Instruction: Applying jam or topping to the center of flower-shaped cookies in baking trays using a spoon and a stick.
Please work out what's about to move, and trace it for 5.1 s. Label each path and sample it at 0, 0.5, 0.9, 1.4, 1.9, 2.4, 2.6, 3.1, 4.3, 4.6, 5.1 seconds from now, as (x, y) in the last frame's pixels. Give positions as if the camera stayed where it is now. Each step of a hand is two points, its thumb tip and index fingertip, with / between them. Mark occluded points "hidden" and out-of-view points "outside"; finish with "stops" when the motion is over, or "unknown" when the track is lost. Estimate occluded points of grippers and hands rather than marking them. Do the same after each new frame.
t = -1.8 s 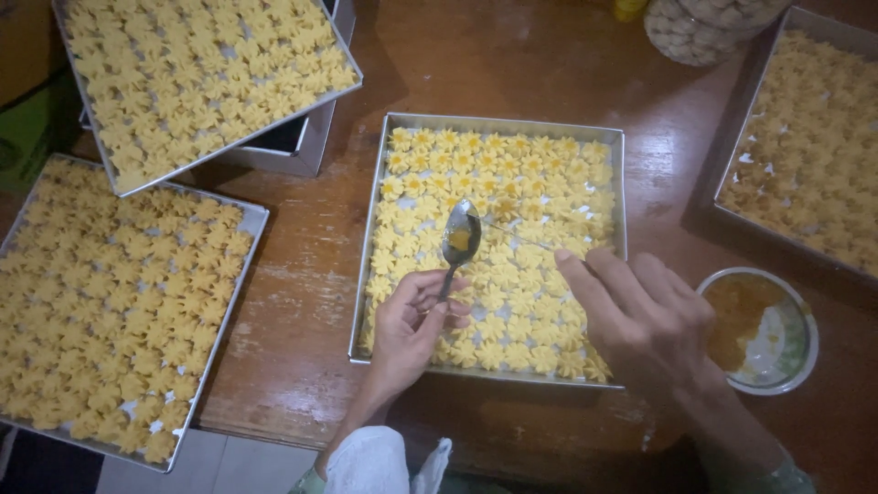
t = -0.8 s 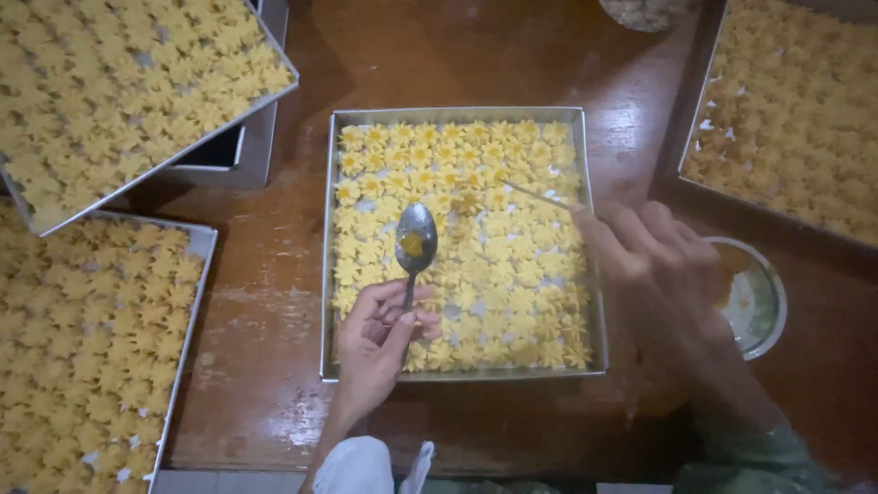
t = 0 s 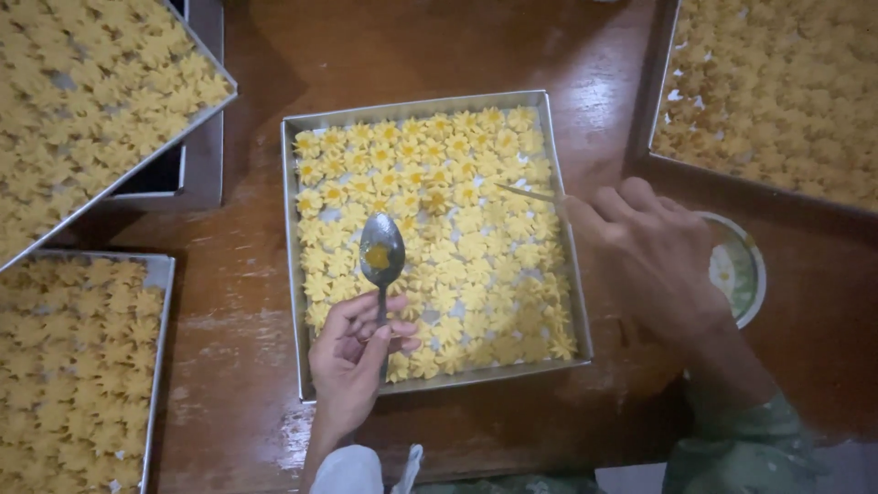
metal spoon: (383, 280) (383, 281) (383, 282) (384, 282) (383, 277) (393, 278) stops
thin stick-like metal knife: (542, 196) (543, 201) (539, 200) (542, 202) (500, 222) (466, 267) (465, 262) (463, 267) (473, 258) (482, 247) (521, 187)
left hand: (390, 328)/(381, 297) (389, 329)/(381, 296) (387, 330)/(381, 297) (390, 328)/(383, 296) (387, 323)/(382, 296) (396, 323)/(393, 296) (395, 323)/(394, 295) (399, 320)/(399, 294) (399, 321)/(402, 296) (404, 323)/(405, 301) (402, 324)/(397, 301)
right hand: (583, 222)/(569, 204) (593, 227)/(575, 214) (582, 228)/(566, 209) (587, 239)/(575, 216) (546, 260)/(536, 225) (541, 262)/(504, 269) (524, 258)/(503, 265) (525, 285)/(498, 275) (520, 256)/(506, 259) (529, 248)/(516, 245) (562, 198)/(550, 191)

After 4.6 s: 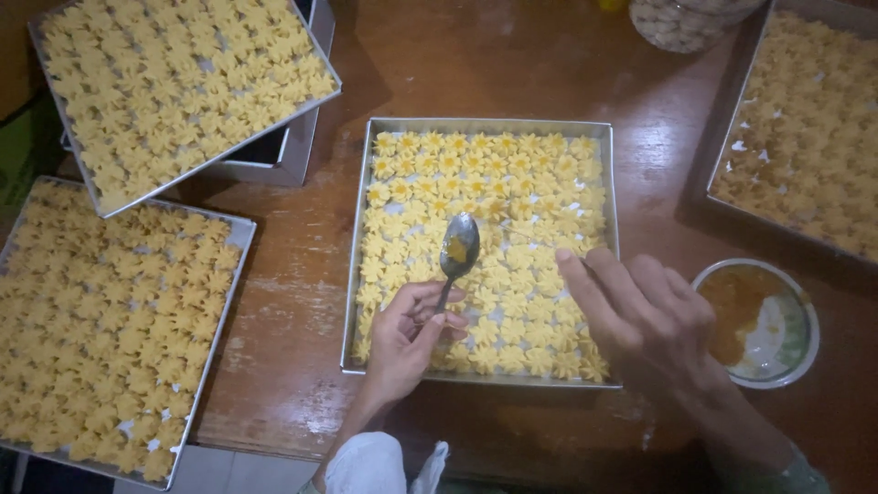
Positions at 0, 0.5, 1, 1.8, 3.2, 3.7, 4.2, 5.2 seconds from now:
thin stick-like metal knife: (535, 246) (579, 198) (589, 192) (588, 194) (527, 252) (521, 260) (532, 250) (530, 252)
right hand: (579, 252)/(568, 248) (616, 214)/(606, 205) (616, 213)/(613, 201) (616, 217)/(616, 202) (579, 272)/(562, 270) (577, 285)/(557, 274) (584, 258)/(567, 260) (598, 268)/(564, 268)

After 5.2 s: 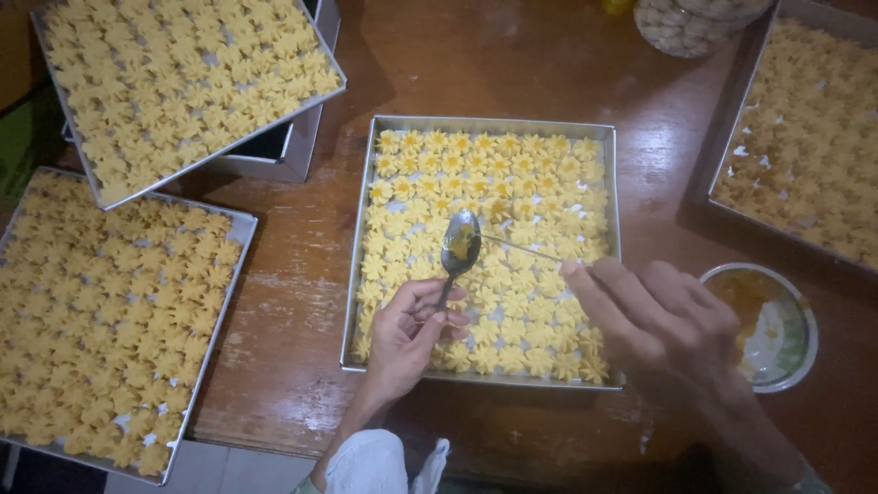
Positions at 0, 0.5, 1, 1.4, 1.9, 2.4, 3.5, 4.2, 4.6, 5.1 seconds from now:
thin stick-like metal knife: (535, 252) (535, 254) (536, 253) (535, 254) (549, 243) (600, 211) (615, 202) (620, 202) (603, 223) (543, 268)
right hand: (603, 270)/(569, 269) (596, 267)/(568, 265) (617, 273)/(568, 271) (598, 269)/(569, 267) (593, 258)/(577, 259) (641, 229)/(632, 223) (673, 227)/(648, 216) (682, 235)/(654, 216) (646, 257)/(628, 236) (634, 293)/(581, 280)

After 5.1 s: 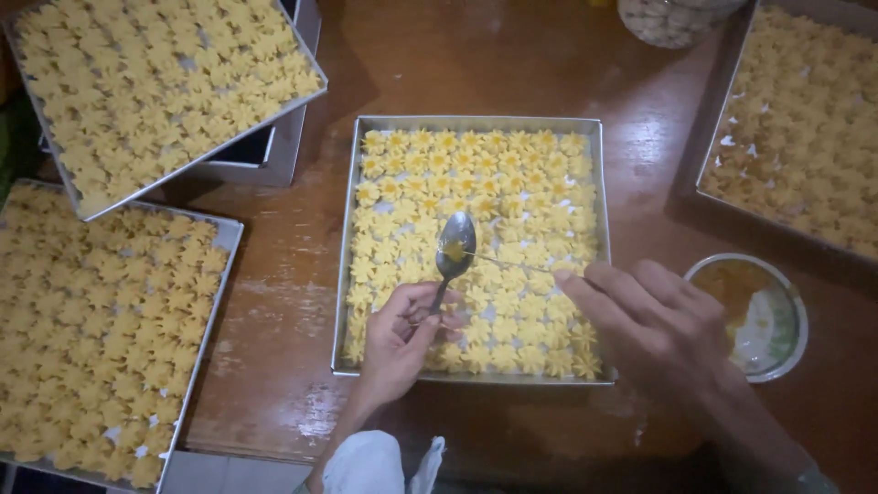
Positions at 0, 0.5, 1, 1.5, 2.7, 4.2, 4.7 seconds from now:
thin stick-like metal knife: (528, 268) (523, 264) (529, 256) (527, 255) (531, 253) (633, 176) (627, 179)
right hand: (619, 290)/(566, 279) (583, 284)/(556, 280) (588, 281)/(562, 269) (598, 294)/(560, 269) (593, 276)/(564, 265) (679, 203)/(660, 183) (672, 212)/(653, 185)

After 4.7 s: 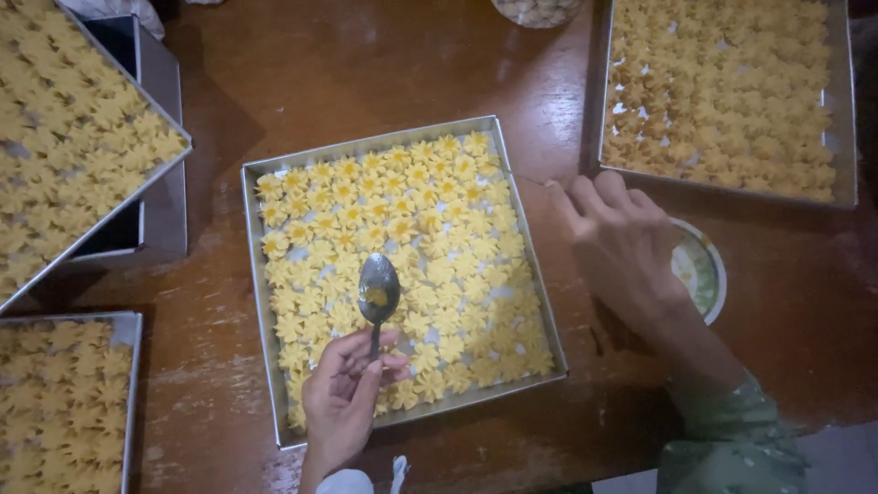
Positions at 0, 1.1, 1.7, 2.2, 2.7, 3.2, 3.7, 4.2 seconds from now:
thin stick-like metal knife: (531, 178) (517, 186) (514, 184) (510, 183) (518, 182) (444, 289) (428, 304) (425, 305)
right hand: (580, 202)/(556, 179) (547, 246)/(542, 204) (550, 232)/(542, 204) (549, 217)/(539, 203) (562, 238)/(551, 200) (490, 364)/(486, 293) (503, 301)/(466, 303) (503, 303)/(462, 309)

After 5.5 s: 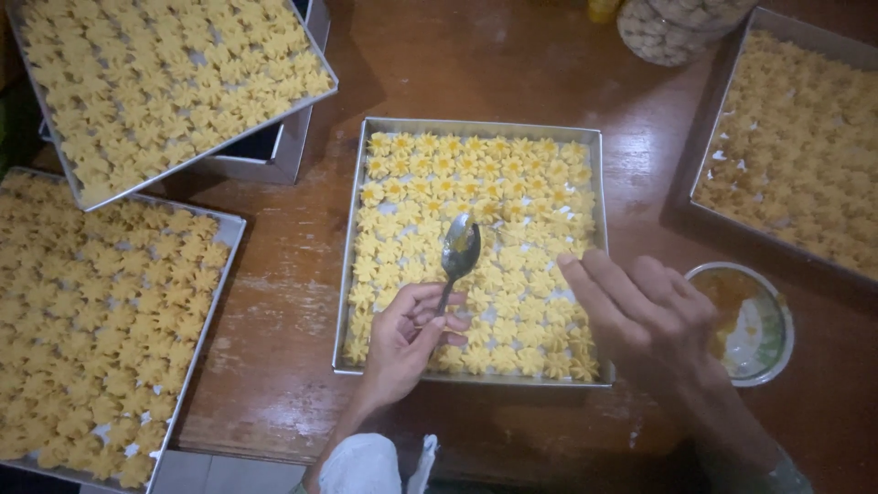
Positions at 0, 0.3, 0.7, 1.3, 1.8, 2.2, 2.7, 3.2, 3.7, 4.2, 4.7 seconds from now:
thin stick-like metal knife: (536, 248) (545, 244) (539, 250) (547, 250) (544, 247) (555, 238) (626, 221) (624, 226) (614, 219) (606, 223) (572, 219)
left hand: (446, 314)/(451, 291) (452, 317)/(457, 295) (449, 317)/(455, 293) (447, 317)/(448, 291) (448, 317)/(457, 295) (455, 323)/(465, 304) (447, 323)/(449, 297) (442, 323)/(445, 291) (441, 324)/(445, 292) (443, 325)/(447, 295) (436, 313)/(438, 288)
right hand: (579, 272)/(566, 258) (584, 258)/(579, 254) (583, 267)/(569, 264) (594, 281)/(577, 266) (589, 263)/(572, 261) (593, 252)/(585, 249) (696, 259)/(654, 240) (660, 275)/(649, 233) (649, 259)/(639, 231) (633, 276)/(635, 246) (619, 263)/(614, 226)

